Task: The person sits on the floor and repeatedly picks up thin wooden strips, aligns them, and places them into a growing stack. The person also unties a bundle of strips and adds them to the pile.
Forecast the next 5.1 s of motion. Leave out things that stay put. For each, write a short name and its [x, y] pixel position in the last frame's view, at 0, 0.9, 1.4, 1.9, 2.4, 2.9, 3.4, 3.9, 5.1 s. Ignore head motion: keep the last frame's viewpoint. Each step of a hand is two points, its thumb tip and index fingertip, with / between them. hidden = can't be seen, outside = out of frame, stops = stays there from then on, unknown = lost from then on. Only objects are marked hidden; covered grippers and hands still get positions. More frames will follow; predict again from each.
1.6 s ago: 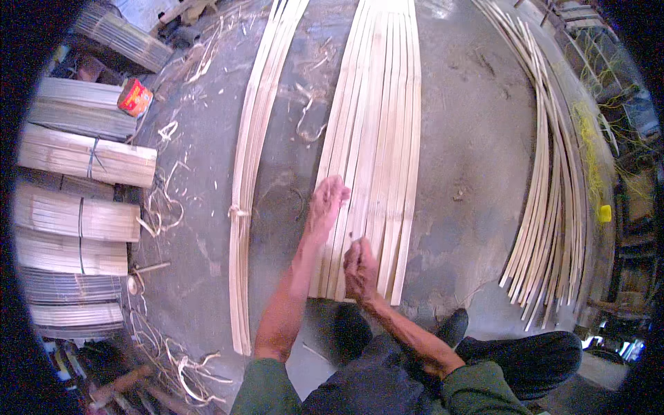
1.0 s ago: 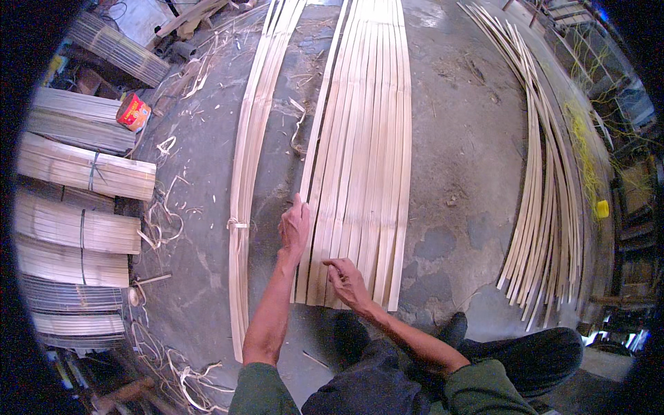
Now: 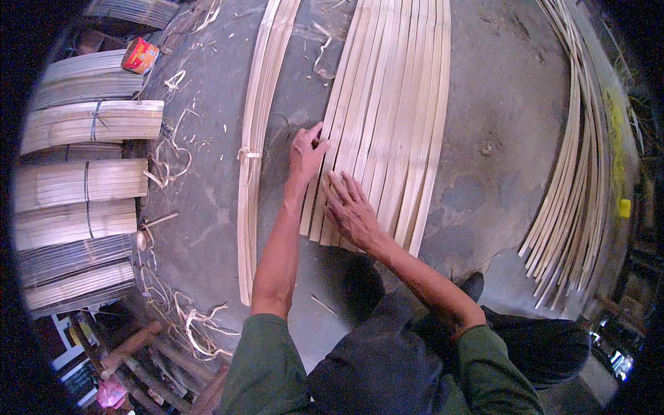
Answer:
long thin bamboo strip: [446, 46] [446, 46] [455, 66] [617, 115] [626, 153] [605, 153] [598, 158] [592, 158] hidden
long thin bamboo strip: [438, 45] [438, 45] [438, 45] [438, 45] [438, 45] [438, 45] [438, 45] [438, 45] [462, 64]
long thin bamboo strip: [428, 44] [428, 44] [428, 44] [428, 44] [428, 44] [428, 44] [428, 44] [428, 44] [440, 55]
long thin bamboo strip: [351, 41] [352, 21] stops
left hand: [326, 142]/[320, 124] [324, 152]/[315, 133] [344, 159]/[332, 137] [357, 157]/[348, 134] [372, 179]/[368, 152] [418, 214]/[421, 186] [404, 211]/[403, 189] [410, 218]/[408, 192] [426, 208]/[423, 204]
right hand: [328, 208]/[326, 182] [329, 203]/[331, 179] [416, 183]/[445, 162] [621, 186]/[625, 176] [607, 228]/[613, 221] [580, 230]/[586, 226] [571, 233]/[576, 228] [558, 233]/[565, 227] [448, 188]/[443, 192]

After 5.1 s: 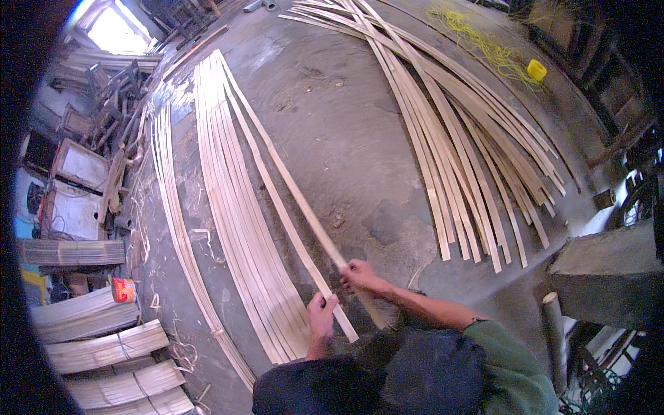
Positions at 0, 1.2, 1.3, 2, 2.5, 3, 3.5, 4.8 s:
long thin bamboo strip: [283, 171] [463, 52] [463, 52] [455, 61] [438, 81] hidden hidden hidden
long thin bamboo strip: [267, 182] [254, 174] [254, 174] [251, 166] [250, 172] [278, 169] [330, 77] hidden
left hand: [333, 297]/[333, 294] [318, 303]/[321, 304] [319, 303]/[321, 304] [322, 305]/[321, 307] [326, 307]/[328, 309] [366, 298]/[365, 298] [344, 302]/[343, 299] [333, 307]/[312, 297]
right hand: [341, 268]/[346, 271] [513, 120]/[518, 111] [514, 120]/[518, 112] [525, 126]/[529, 123] [500, 148]/[503, 139] [349, 272]/[347, 279] [409, 210]/[416, 189] [345, 276]/[343, 267]

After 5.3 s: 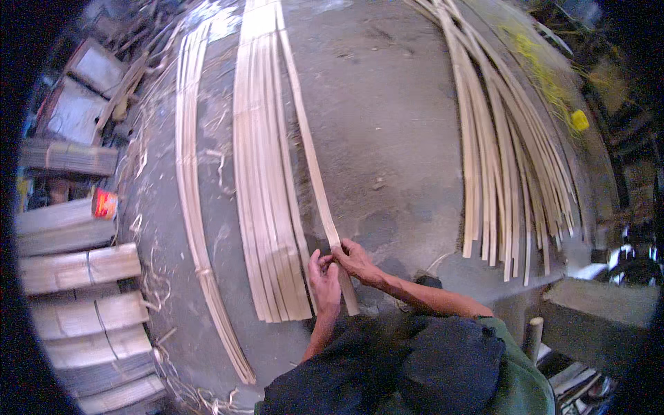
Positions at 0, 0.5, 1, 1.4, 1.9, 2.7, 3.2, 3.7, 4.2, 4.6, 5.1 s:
long thin bamboo strip: [306, 133] [439, 81] [512, 107] [512, 104] hidden hidden hidden hidden hidden hidden hidden
long thin bamboo strip: [283, 137] [283, 137] [283, 137] [283, 137] [332, 127] [503, 100] [498, 107] hidden hidden hidden hidden
long thin bamboo strip: [275, 138] [275, 138] [275, 138] [275, 138] [275, 138] [275, 138] [276, 127] [344, 113] [473, 80] [511, 95] [533, 98]
left hand: [334, 266]/[318, 251] [307, 273]/[288, 258] [296, 275]/[283, 261] [293, 270]/[280, 260] [374, 267]/[365, 255] [290, 269]/[279, 260] [295, 267]/[283, 258] [395, 267]/[390, 253] [357, 267]/[356, 262] [351, 272]/[350, 266] [321, 277]/[316, 270]
right hand: [334, 247]/[333, 248] [480, 189]/[486, 177] [540, 187]/[546, 179] [534, 186]/[537, 175] [360, 219]/[355, 219] [505, 182]/[511, 171] [502, 180]/[509, 169] [390, 228]/[389, 215] [505, 181]/[512, 167] [536, 172]/[543, 160] [570, 173]/[573, 164]

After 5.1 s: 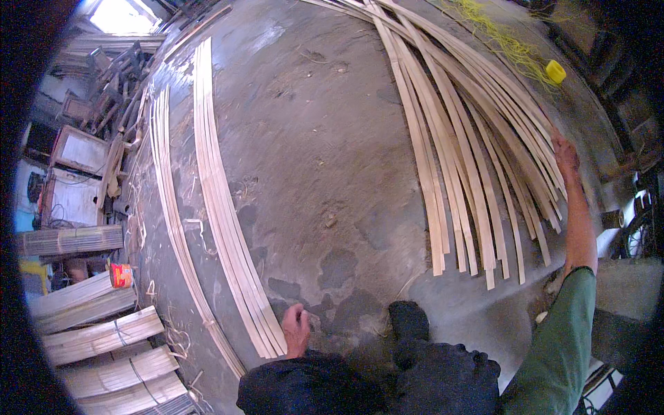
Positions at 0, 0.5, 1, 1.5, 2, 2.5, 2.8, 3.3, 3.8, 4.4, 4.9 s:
long thin bamboo strip: [225, 182] [231, 201] [284, 146] [390, 88] [404, 101] hidden hidden hidden hidden hidden hidden
long thin bamboo strip: [221, 183] [221, 183] [221, 183] [227, 199] [229, 193] [281, 174] [283, 161] [419, 55] [429, 73] [464, 79] hidden
left hand: [304, 314]/[299, 307] [284, 315]/[269, 314] [317, 302]/[311, 295] [276, 316]/[264, 314] [275, 315]/[267, 312] [361, 295]/[359, 290] [359, 289]/[364, 286] [328, 302]/[332, 298] [332, 303]/[335, 299] [329, 304]/[332, 301] [289, 317]/[277, 311]
right hand: [555, 140]/[555, 128] [421, 208]/[420, 193] [340, 245]/[340, 227] [411, 200]/[422, 179] [427, 196]/[432, 178] [344, 257]/[347, 244] [338, 248]/[339, 255] [444, 140]/[444, 132] [491, 143]/[495, 133] [511, 141]/[517, 131] [495, 149]/[498, 137]

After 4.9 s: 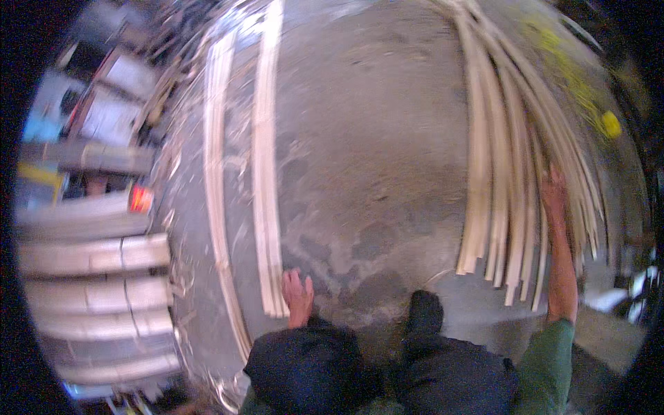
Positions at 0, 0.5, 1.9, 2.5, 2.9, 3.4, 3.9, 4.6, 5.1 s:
long thin bamboo strip: [273, 145] [273, 145] [484, 84] [512, 101] [510, 107] hidden hidden hidden hidden
long thin bamboo strip: [268, 145] [268, 145] [268, 145] [268, 145] [268, 145] [268, 146] [327, 124] [525, 94] [549, 98]
left hand: [309, 280]/[298, 271] [298, 282]/[282, 276] [292, 281]/[272, 271] [289, 282]/[270, 272] [288, 282]/[271, 271] [292, 280]/[283, 270] [380, 289]/[379, 277] [359, 281]/[359, 276] [345, 284]/[346, 277]
right hand: [545, 175]/[550, 166] [390, 238]/[383, 228] [494, 191]/[507, 171] [517, 200]/[526, 188] [513, 212]/[523, 201] [510, 225]/[520, 211] [387, 244]/[384, 239] [545, 180]/[555, 173] [584, 171]/[587, 171]

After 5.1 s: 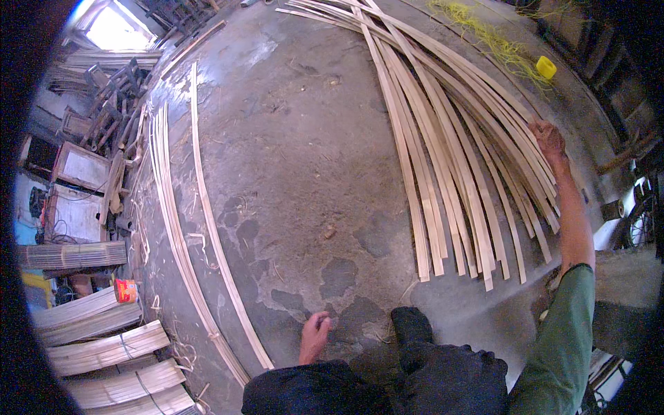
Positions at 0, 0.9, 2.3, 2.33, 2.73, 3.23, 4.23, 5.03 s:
long thin bamboo strip: [206, 202] [206, 224] [362, 90] [365, 86] [385, 98] [385, 112] hidden hidden
long thin bamboo strip: [202, 203] [202, 203] [245, 202] [246, 201] [246, 202] [251, 202] [440, 79] hidden
left hand: [329, 320]/[328, 313] [267, 335]/[259, 333] [328, 312]/[334, 309] [328, 312]/[334, 309] [329, 311]/[334, 310] [340, 313]/[346, 312] [339, 320]/[343, 315] [346, 378]/[348, 359]
right hand: [532, 127]/[536, 125] [432, 190]/[429, 176] [390, 203]/[401, 177] [392, 201]/[404, 175] [414, 199]/[423, 178] [406, 213]/[415, 192] [488, 160]/[493, 148] [518, 154]/[523, 143]

